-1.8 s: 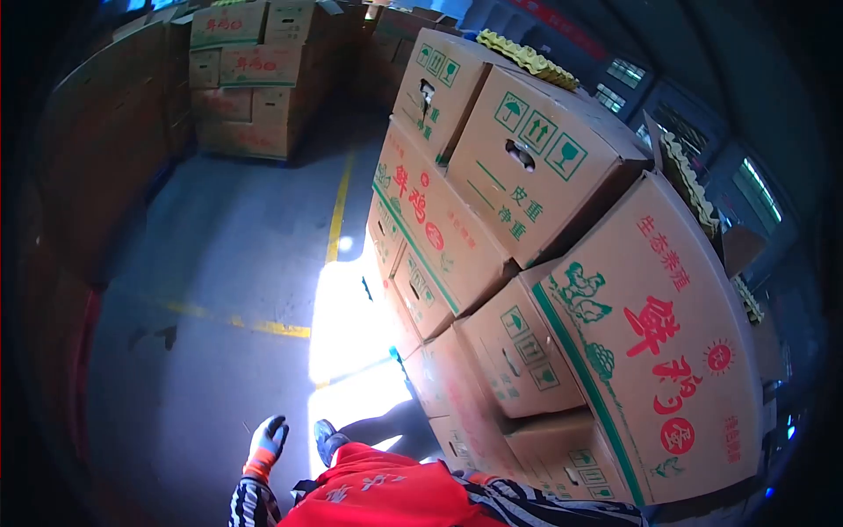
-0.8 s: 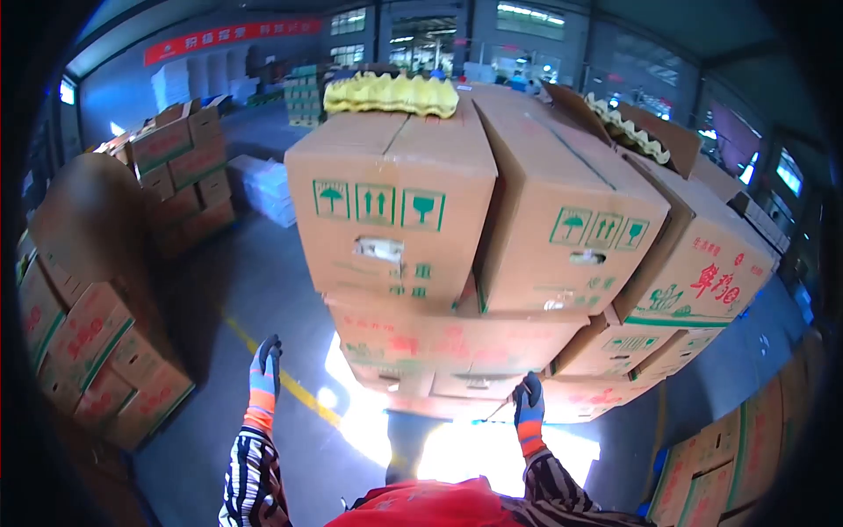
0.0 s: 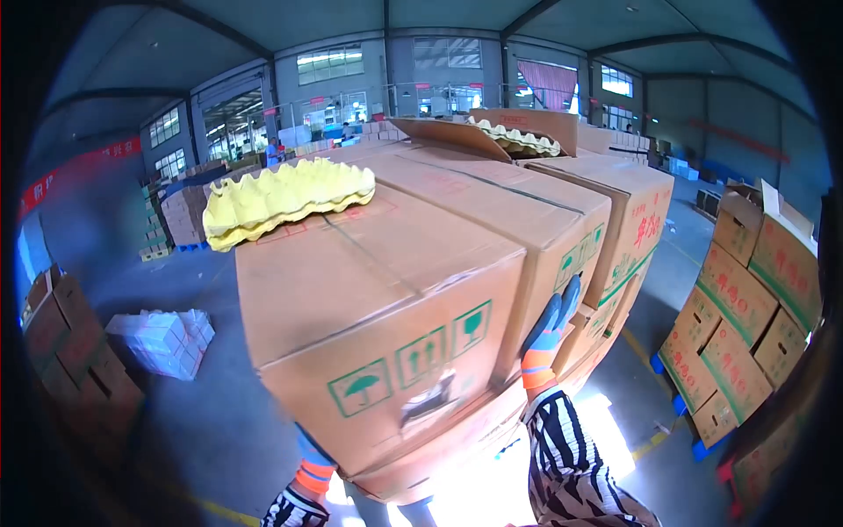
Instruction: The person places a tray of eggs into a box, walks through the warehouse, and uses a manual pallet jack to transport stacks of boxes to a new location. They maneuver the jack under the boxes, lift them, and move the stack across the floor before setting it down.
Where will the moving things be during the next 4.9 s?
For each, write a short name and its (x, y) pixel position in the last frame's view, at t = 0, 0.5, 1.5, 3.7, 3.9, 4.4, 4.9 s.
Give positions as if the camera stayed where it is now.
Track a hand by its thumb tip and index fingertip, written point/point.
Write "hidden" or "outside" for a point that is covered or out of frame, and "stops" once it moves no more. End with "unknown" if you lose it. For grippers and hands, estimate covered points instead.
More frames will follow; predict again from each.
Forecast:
left hand: (295, 410)/(313, 390) (311, 420)/(286, 376) (257, 277)/(251, 259) (298, 387)/(301, 370) (321, 452)/(330, 442) (476, 522)/(484, 516) unknown
right hand: (555, 298)/(575, 279) (555, 333)/(567, 310) (239, 278)/(232, 254) outside outside outside unknown

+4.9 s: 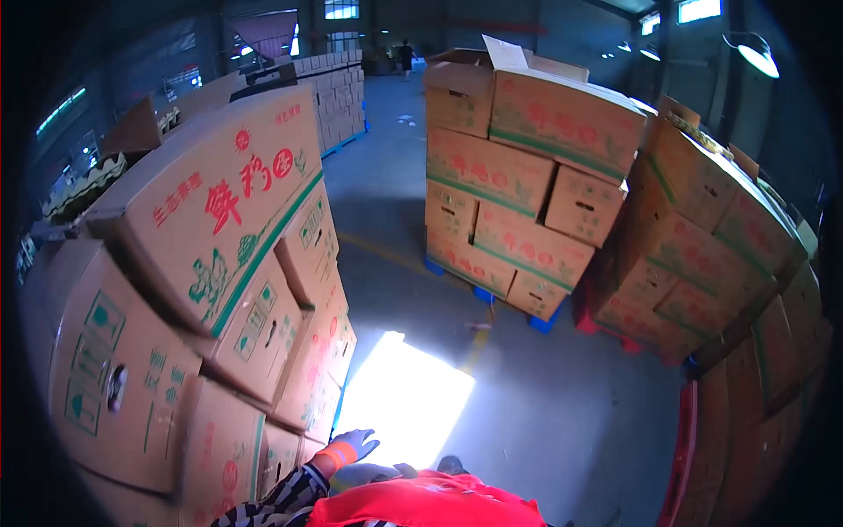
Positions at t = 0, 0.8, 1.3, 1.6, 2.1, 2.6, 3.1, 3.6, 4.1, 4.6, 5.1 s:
yellow pallet jack with black handle: hidden (277, 256) (277, 256) (275, 246) (270, 230) (281, 234) (294, 237) (297, 234) (303, 220) (293, 198) (299, 187)
pallet stack of cardboard egg boxes: (217, 316) (217, 316) (217, 316) (217, 316) (217, 316) (275, 108) (290, 115) (301, 108) (311, 103) (301, 95) (304, 86)

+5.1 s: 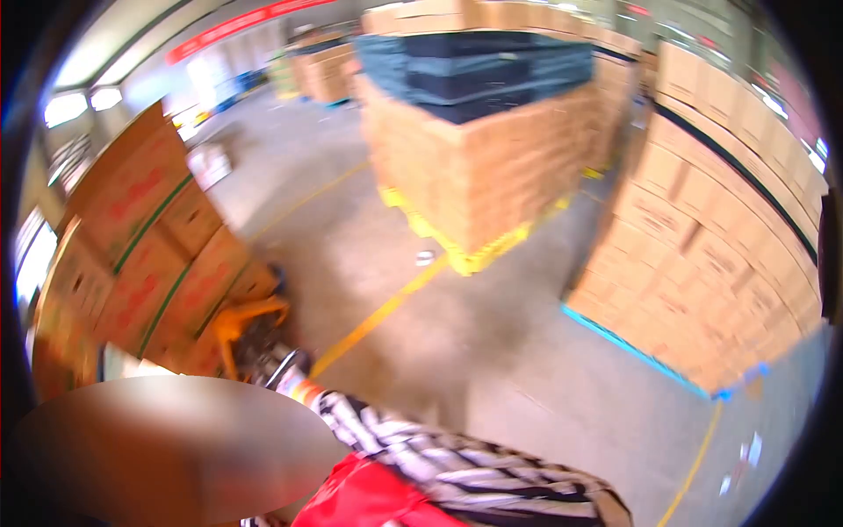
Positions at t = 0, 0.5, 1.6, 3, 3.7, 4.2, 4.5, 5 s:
yellow pallet jack with black handle: (257, 340) (277, 409) (561, 519) hidden hidden hidden hidden hidden
pallet stack of cardboard egg boxes: (148, 270) (151, 284) (243, 401) outside hidden hidden hidden hidden
left hand: (271, 463)/(257, 458) (332, 517)/(319, 514) outside unknown
right hand: (291, 406)/(291, 404) (366, 446)/(358, 440) outside unknown

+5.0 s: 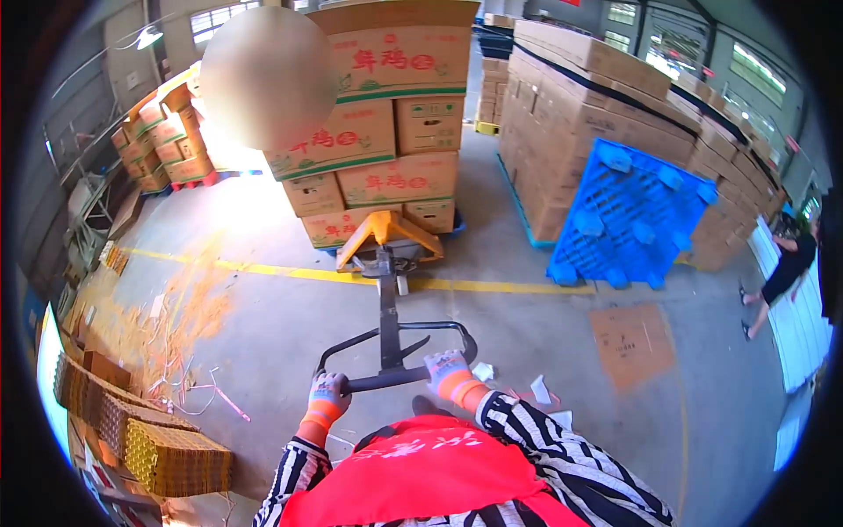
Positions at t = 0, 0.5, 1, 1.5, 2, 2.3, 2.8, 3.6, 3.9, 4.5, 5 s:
yellow pallet jack with black handle: (386, 274) (389, 356) (432, 446) outside outside outside hidden hidden hidden hidden hidden
pallet stack of cardboard egg boxes: (375, 134) (360, 195) (387, 298) (498, 493) outside hidden hidden hidden hidden hidden hidden
left hand: (349, 394)/(346, 388) (361, 471)/(357, 463) outside outside outside outside unknown
right hand: (432, 379)/(431, 367) (448, 461)/(451, 443) (513, 509)/(514, 493) outside outside outside unknown

